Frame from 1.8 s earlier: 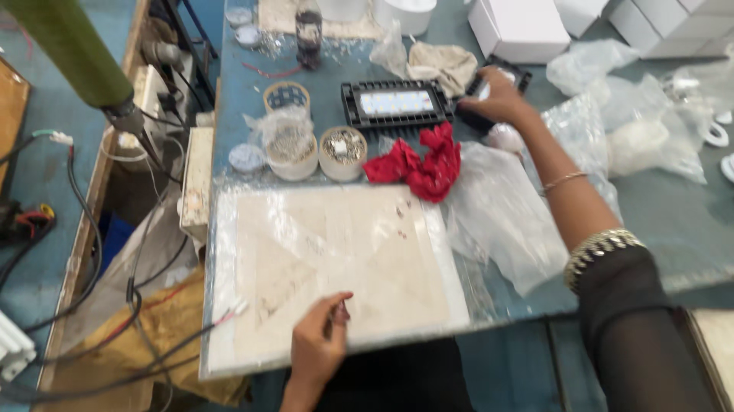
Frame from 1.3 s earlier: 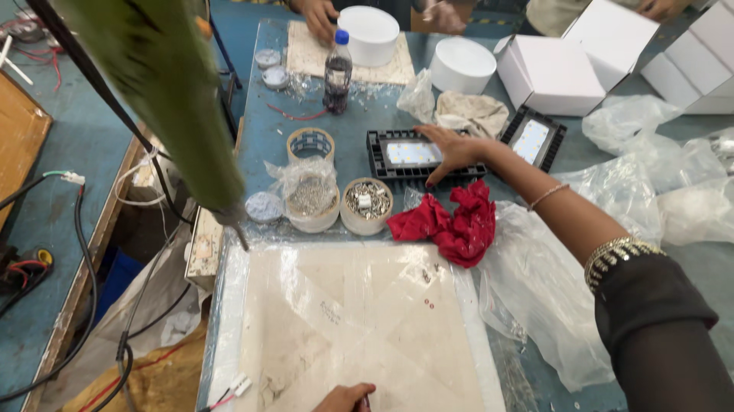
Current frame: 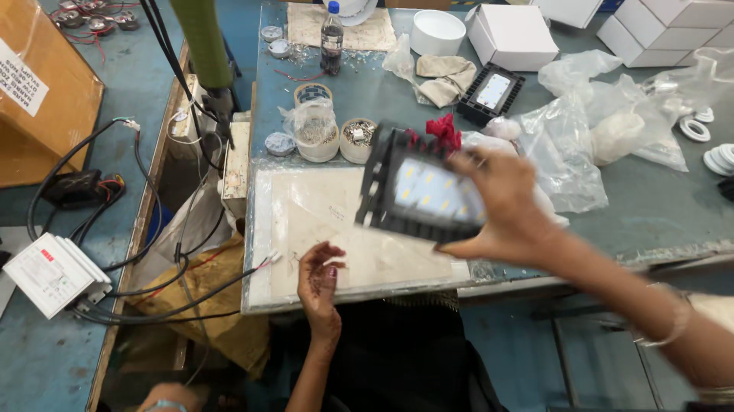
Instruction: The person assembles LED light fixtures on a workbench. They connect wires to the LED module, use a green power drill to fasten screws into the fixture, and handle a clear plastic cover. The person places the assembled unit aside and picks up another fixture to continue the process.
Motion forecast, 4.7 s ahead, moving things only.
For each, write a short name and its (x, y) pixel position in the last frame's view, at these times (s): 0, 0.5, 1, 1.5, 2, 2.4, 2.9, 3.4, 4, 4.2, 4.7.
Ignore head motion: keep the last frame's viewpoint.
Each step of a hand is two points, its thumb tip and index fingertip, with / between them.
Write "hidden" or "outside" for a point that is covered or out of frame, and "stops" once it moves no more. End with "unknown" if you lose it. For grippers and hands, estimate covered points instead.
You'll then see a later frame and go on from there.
black rectangular LED fixture: (427, 191) (390, 248) (392, 249) (393, 252) (394, 270) (389, 293) (420, 312) (432, 317) (422, 322) (415, 318) (372, 234)
left hand: (334, 268)/(327, 245) (354, 273)/(325, 236) (382, 283)/(321, 233) (377, 289)/(319, 243) (362, 280)/(314, 251) (404, 340)/(424, 258) (431, 368)/(432, 270) (453, 376)/(453, 285) (454, 372)/(449, 304) (449, 369)/(444, 298) (379, 281)/(409, 219)
right hand: (443, 250)/(453, 159) (411, 242)/(410, 206) (451, 242)/(440, 227) (450, 248)/(443, 232) (466, 279)/(461, 273) (459, 292)/(452, 286) (466, 294)/(449, 280) (481, 287)/(457, 282) (465, 289)/(447, 285) (458, 283)/(442, 280) (543, 265)/(526, 270)

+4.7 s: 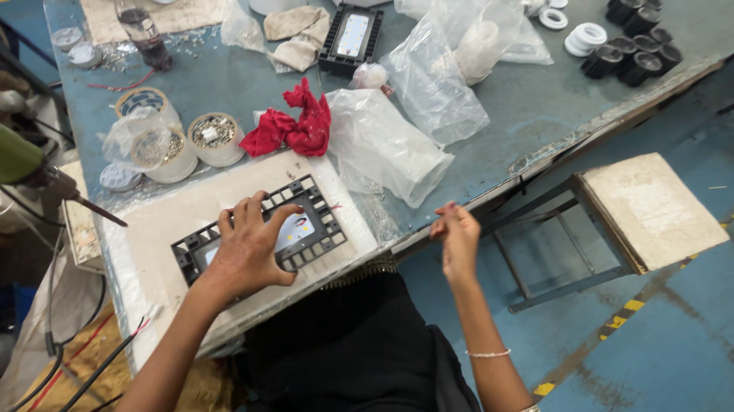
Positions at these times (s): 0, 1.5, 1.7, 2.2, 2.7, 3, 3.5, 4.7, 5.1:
clear rectangular plastic cover: hidden hidden hidden hidden hidden hidden (465, 117) (525, 179) (424, 192)
left hand: (292, 281)/(299, 207) (476, 120)/(446, 107) (479, 128)/(446, 107) (486, 149)/(444, 121) (483, 154)/(443, 124) (471, 137)/(447, 119) (448, 96)/(468, 103) (479, 102)/(432, 121) (358, 161)/(417, 128)
right hand: (450, 201)/(437, 210) (440, 120)/(452, 121) (441, 117)/(451, 126) (444, 123)/(455, 128) (444, 123)/(458, 129) (456, 116)/(457, 129) (465, 114)/(473, 132) (561, 197)/(527, 212) (452, 176)/(422, 213)

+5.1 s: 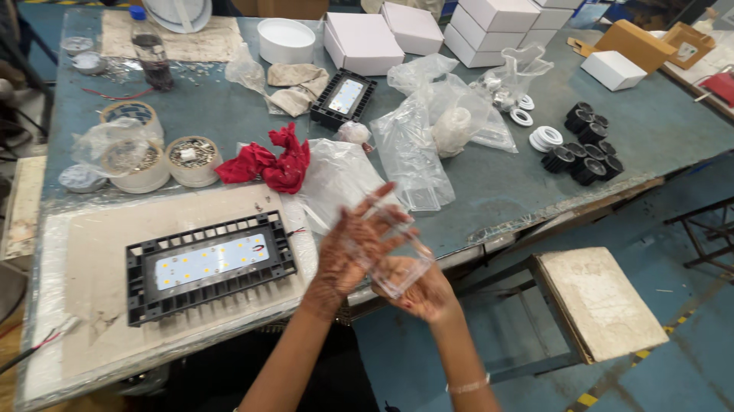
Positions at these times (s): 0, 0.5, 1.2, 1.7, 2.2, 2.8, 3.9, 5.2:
clear rectangular plastic cover: (387, 246) (270, 251) (254, 281) (269, 286) (276, 319) (259, 335) (275, 347) (269, 352)
white rectangular gasket: hidden hidden hidden (369, 45) (270, 324) (265, 383) (275, 347) (269, 352)
left hand: (327, 205)/(389, 186) (193, 226)/(293, 202) (186, 248)/(276, 226) (205, 242)/(295, 240) (230, 273)/(301, 274) (220, 294)/(296, 290) (233, 309)/(312, 296) (249, 302)/(257, 295)
right hand: (416, 235)/(383, 267) (378, 180)/(378, 175) (407, 130)/(411, 137) (391, 86)/(392, 80) (304, 317)/(295, 306) (329, 347)/(322, 341) (309, 279)/(312, 275) (300, 295)/(296, 290)

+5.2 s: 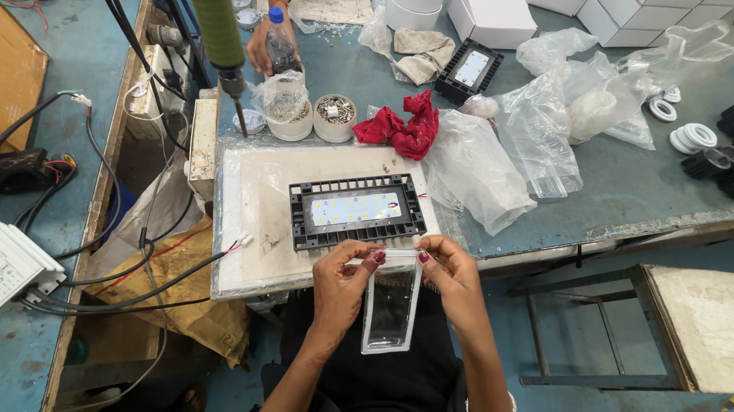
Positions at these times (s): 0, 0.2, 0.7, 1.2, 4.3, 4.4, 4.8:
clear rectangular plastic cover: (391, 300) (392, 304) (387, 298) (373, 290) (379, 251) (385, 246) (363, 314)
white rectangular gasket: (391, 300) (392, 304) (387, 298) (373, 290) (379, 251) (385, 246) (363, 314)
left hand: (381, 252)/(384, 248) (384, 253)/(387, 251) (378, 249)/(379, 245) (362, 246)/(364, 237) (375, 252)/(374, 250) (369, 248)/(371, 247) (363, 262)/(370, 251)
right hand: (421, 256)/(417, 251) (419, 255)/(415, 251) (402, 262)/(398, 258) (393, 282)/(396, 276) unknown

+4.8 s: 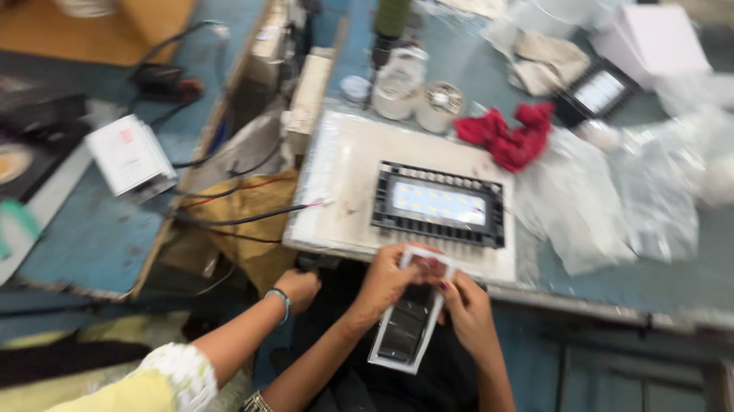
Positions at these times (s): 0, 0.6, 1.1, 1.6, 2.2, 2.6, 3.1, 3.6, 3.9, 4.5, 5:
clear rectangular plastic cover: (411, 309) (408, 286) (402, 274) (399, 265) (405, 256) (439, 203) stops
white rectangular gasket: (411, 309) (408, 286) (402, 274) (399, 265) (405, 256) (439, 204) stops
left hand: (428, 259)/(436, 250) (416, 225)/(421, 222) (402, 213)/(405, 210) (397, 208)/(400, 203) (374, 200)/(385, 190) (364, 190)/(361, 169) (382, 212)/(375, 188) (383, 211)/(378, 184) (386, 211)/(379, 182) (390, 205)/(379, 178) (386, 202)/(375, 174)
right hand: (445, 285)/(437, 289) (433, 293)/(428, 305) (427, 309)/(429, 325) (429, 316)/(431, 331) (457, 291)/(401, 280) (470, 239)/(470, 196) (473, 229)/(466, 190) (470, 232)/(463, 191) (484, 214)/(485, 188) (498, 221)/(500, 202) (489, 234)/(501, 204)

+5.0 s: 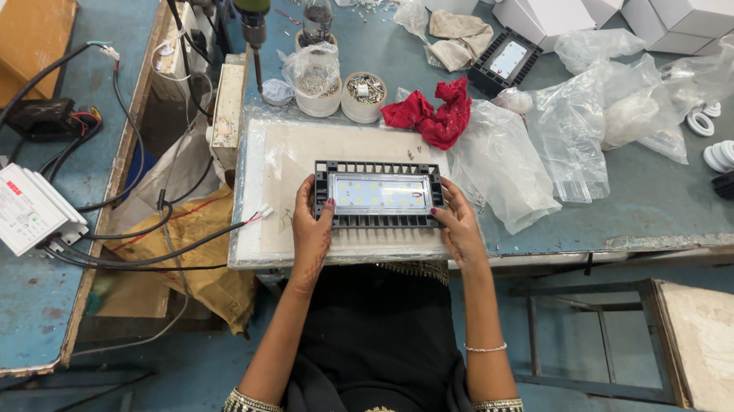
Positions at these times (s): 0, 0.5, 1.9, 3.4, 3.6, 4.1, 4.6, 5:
black rectangular LED fixture: (380, 195) (390, 227) (391, 229) (369, 219) stops
clear rectangular plastic cover: (380, 193) (390, 225) (390, 228) (366, 217) (367, 215) (370, 219) stops
white rectangular gasket: (380, 193) (390, 225) (390, 228) (366, 217) (367, 215) (370, 219) stops
left hand: (331, 200)/(315, 175) (346, 252)/(325, 227) (352, 210)/(341, 212) (398, 257)/(404, 188) (399, 258)/(403, 189) stops
right hand: (434, 211)/(439, 180) (446, 232)/(461, 213) (392, 269)/(392, 257) (469, 144)/(469, 122) (460, 137)/(461, 117) (457, 137)/(461, 124) (453, 132)/(459, 125) (448, 132)/(455, 130)

